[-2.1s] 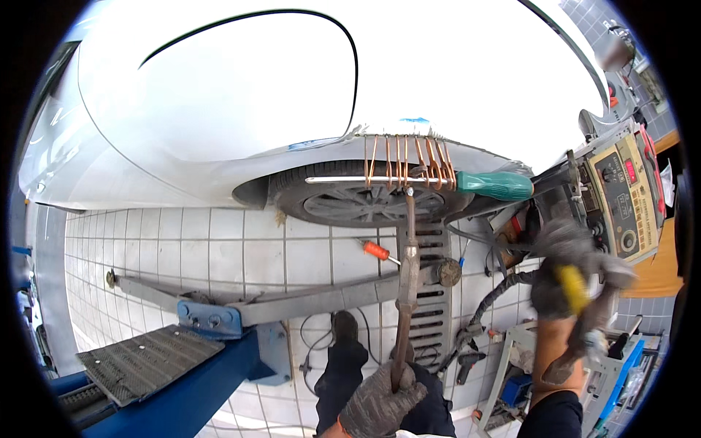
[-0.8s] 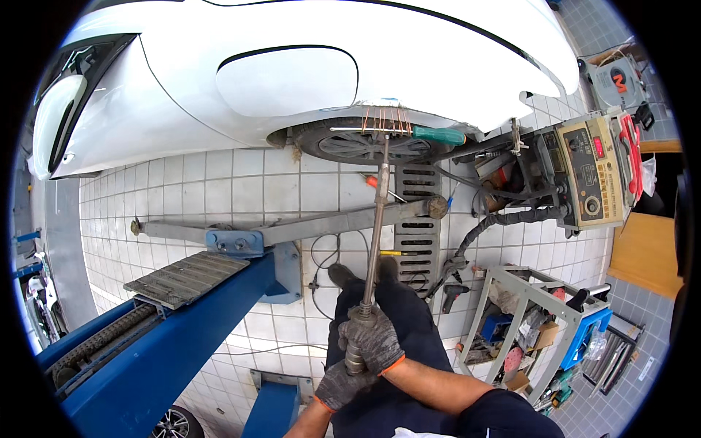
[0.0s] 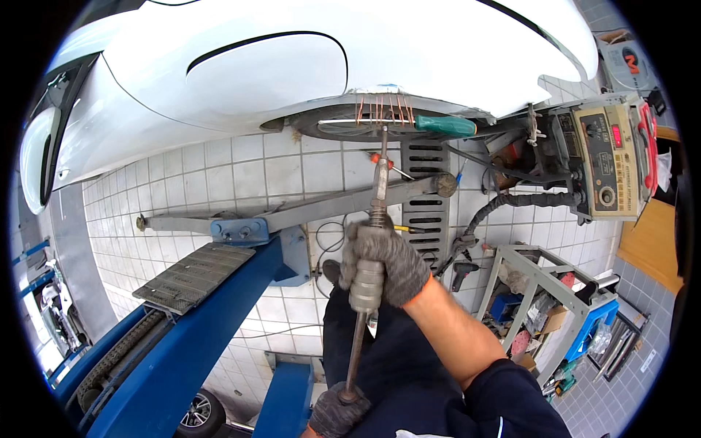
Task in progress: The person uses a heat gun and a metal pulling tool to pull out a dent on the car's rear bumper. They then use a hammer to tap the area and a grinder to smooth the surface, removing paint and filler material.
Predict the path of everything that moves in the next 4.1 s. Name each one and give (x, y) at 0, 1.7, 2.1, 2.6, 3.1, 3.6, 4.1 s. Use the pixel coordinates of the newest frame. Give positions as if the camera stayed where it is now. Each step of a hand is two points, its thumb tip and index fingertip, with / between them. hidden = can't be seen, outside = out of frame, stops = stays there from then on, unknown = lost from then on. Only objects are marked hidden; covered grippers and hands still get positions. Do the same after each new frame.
metal slide hammer puller: (370, 263) (370, 254) (377, 286) (422, 301) (405, 306) (397, 279) (390, 259)
left hand: (364, 401)/(361, 395) (366, 372)/(359, 359) (317, 336)/(319, 329) (234, 94)/(233, 109) (196, 111)/(190, 124) (306, 141)/(307, 138) (306, 102)/(298, 80)
right hand: (359, 240)/(354, 241) (335, 333)/(341, 321) (359, 306)/(361, 307) (412, 326)/(416, 324) (397, 313)/(403, 310) (411, 239)/(412, 241) (421, 240)/(420, 241)

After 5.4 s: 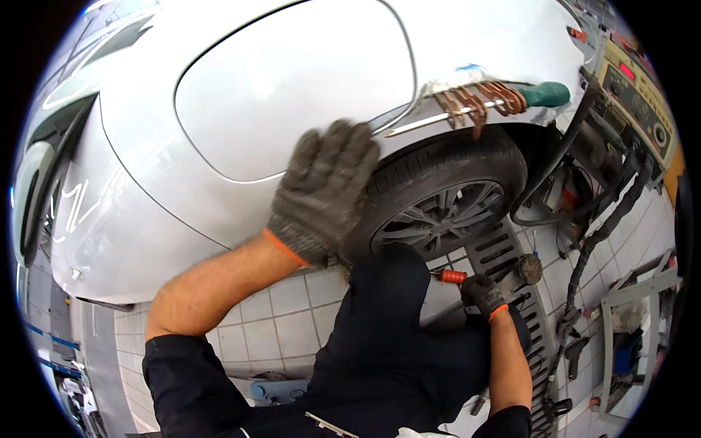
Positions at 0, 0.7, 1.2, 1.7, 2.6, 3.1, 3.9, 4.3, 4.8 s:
green-handled screwdriver: (509, 100) (562, 95) (541, 276) (479, 390) stops
copper pulling ring: (447, 109) (447, 109) (446, 143) hidden hidden hidden hidden hidden hidden
copper pulling ring: hidden hidden (440, 117) (440, 117) (447, 130) (435, 127) (445, 136) hidden hidden
left hand: (360, 192)/(376, 143) (531, 161)/(544, 141) (402, 147)/(454, 147) (437, 204)/(447, 186) (451, 148)/(471, 158) (455, 161)/(451, 171) (458, 153)/(471, 178) (465, 218)/(465, 228) (444, 170)/(465, 186)
right hand: (465, 281)/(465, 285) (577, 101)/(572, 79) (502, 351)/(504, 353) (535, 289)/(530, 291) (509, 147)/(500, 94) (514, 138)/(500, 90) (523, 180)/(510, 149) (488, 159)/(474, 113) (466, 136)/(468, 120)

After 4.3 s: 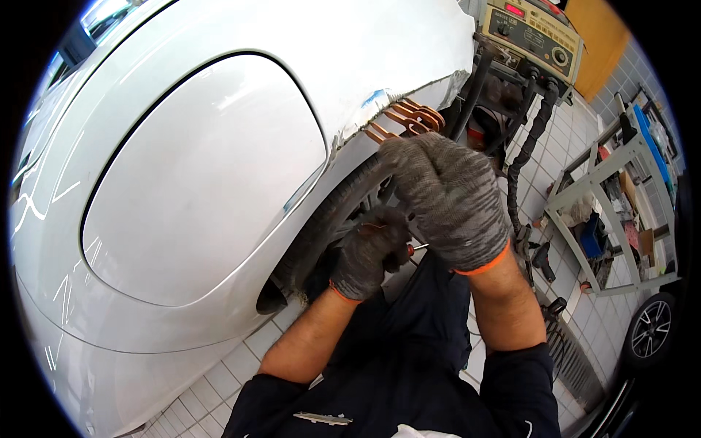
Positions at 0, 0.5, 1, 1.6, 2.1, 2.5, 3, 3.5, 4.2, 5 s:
copper pulling ring: (376, 137) (377, 140) (376, 139) (365, 182) hidden hidden hidden hidden hidden hidden
copper pulling ring: (383, 131) (382, 133) (383, 134) (370, 175) hidden hidden hidden hidden hidden hidden
copper pulling ring: (427, 113) (427, 113) (427, 113) (427, 113) (420, 107) (419, 106) (423, 110) (424, 167) hidden hidden
left hand: (404, 228)/(405, 233) (365, 191)/(392, 198) (400, 211)/(404, 194) (337, 198)/(383, 181) (384, 184)/(401, 195) (374, 187)/(393, 193) (391, 182)/(418, 183) (382, 177)/(422, 176) (394, 203)/(413, 200) (403, 219)/(413, 242)
right hand: (411, 179)/(389, 145) (385, 165)/(382, 149) (386, 172)/(386, 157) (380, 221)/(373, 196) (431, 145)/(423, 107) (438, 130)/(429, 98) (434, 152)/(421, 121) (427, 203)/(428, 189) (406, 151)/(402, 129) (454, 249)/(460, 238)

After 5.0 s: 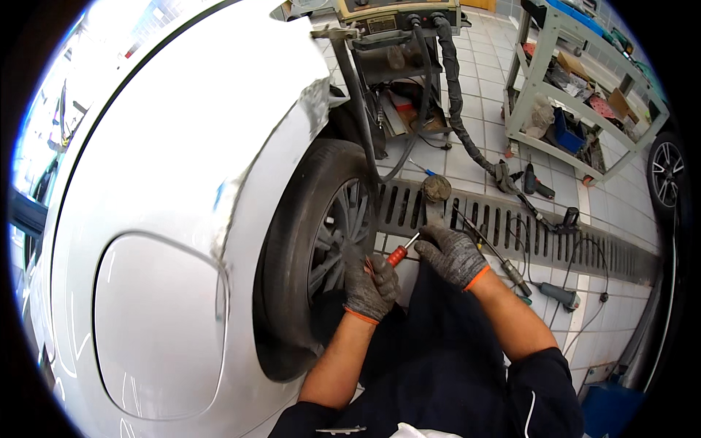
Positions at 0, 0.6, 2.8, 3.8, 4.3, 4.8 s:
yellow-handled hammer: (475, 248) (475, 248) (475, 248) (469, 197) (418, 197) (340, 242)
left hand: (357, 245)/(376, 263) (397, 207)/(415, 204) outside (377, 312)/(358, 296) (278, 387)/(262, 370) (293, 306)/(271, 253)
right hand: (419, 247)/(423, 231) (423, 228)/(413, 201) (512, 288)/(512, 292) (463, 204)/(463, 201) (444, 195)/(408, 186) (351, 242)/(327, 242)

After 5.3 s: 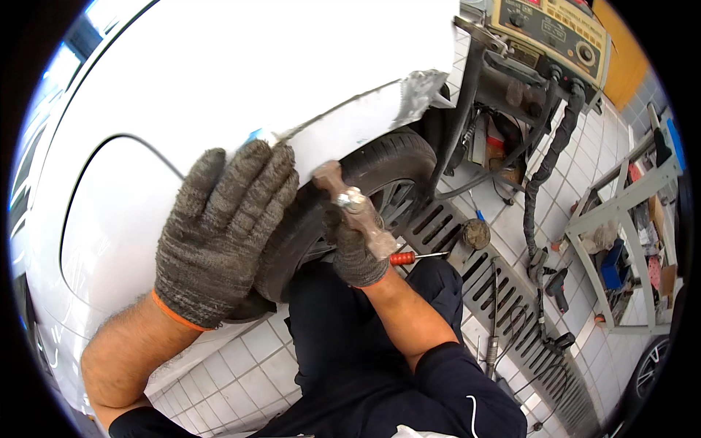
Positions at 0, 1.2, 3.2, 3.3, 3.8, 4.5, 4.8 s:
yellow-handled hammer: (352, 210) (383, 132) hidden hidden (475, 367) (475, 367) hidden
angle grinder: (505, 399) (505, 399) (505, 399) (505, 399) (503, 396) (582, 425) (648, 361)
left hand: (268, 228)/(289, 179) (218, 268)/(205, 199) (399, 313)/(391, 313) (438, 303)/(436, 301) (448, 300)/(450, 292) (462, 316)/(474, 306) (524, 399)/(551, 361)
right hand: (333, 215)/(324, 191) (368, 160)/(359, 143) (474, 353)/(481, 352) (464, 360)/(466, 360) (520, 396)/(512, 407) (593, 375)/(608, 368) (599, 363)/(656, 328)

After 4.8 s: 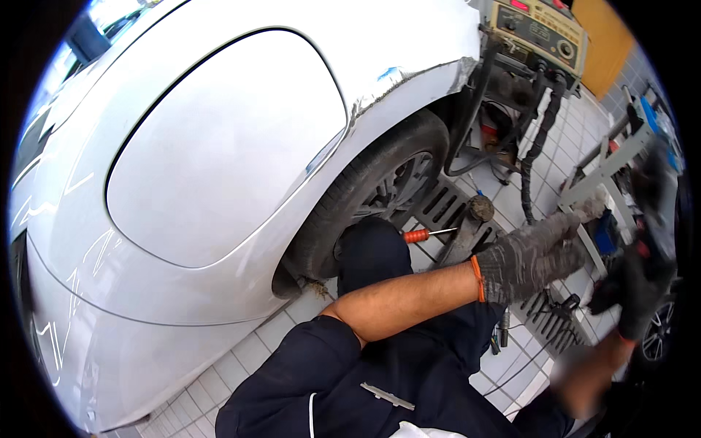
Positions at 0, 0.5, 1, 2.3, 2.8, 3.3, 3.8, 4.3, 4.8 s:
angle grinder: (648, 224) (473, 144) (404, 157) (428, 148) (427, 147) (430, 151) (447, 145) (457, 131) (443, 115)
left hand: (578, 266)/(582, 242) (446, 150)/(490, 138) (428, 203)/(429, 152) (393, 172)/(433, 142) (402, 167)/(426, 140) (395, 173)/(428, 148) (415, 186)/(428, 158) (419, 172)/(426, 144) (410, 152)/(425, 134)
right hand: (614, 253)/(648, 223) (475, 211)/(518, 96) (423, 227)/(454, 105) (428, 206)/(469, 96) (420, 212)/(456, 100) (422, 213)/(467, 105) (424, 207)/(473, 104) (427, 190)/(476, 93) (416, 176)/(471, 86)

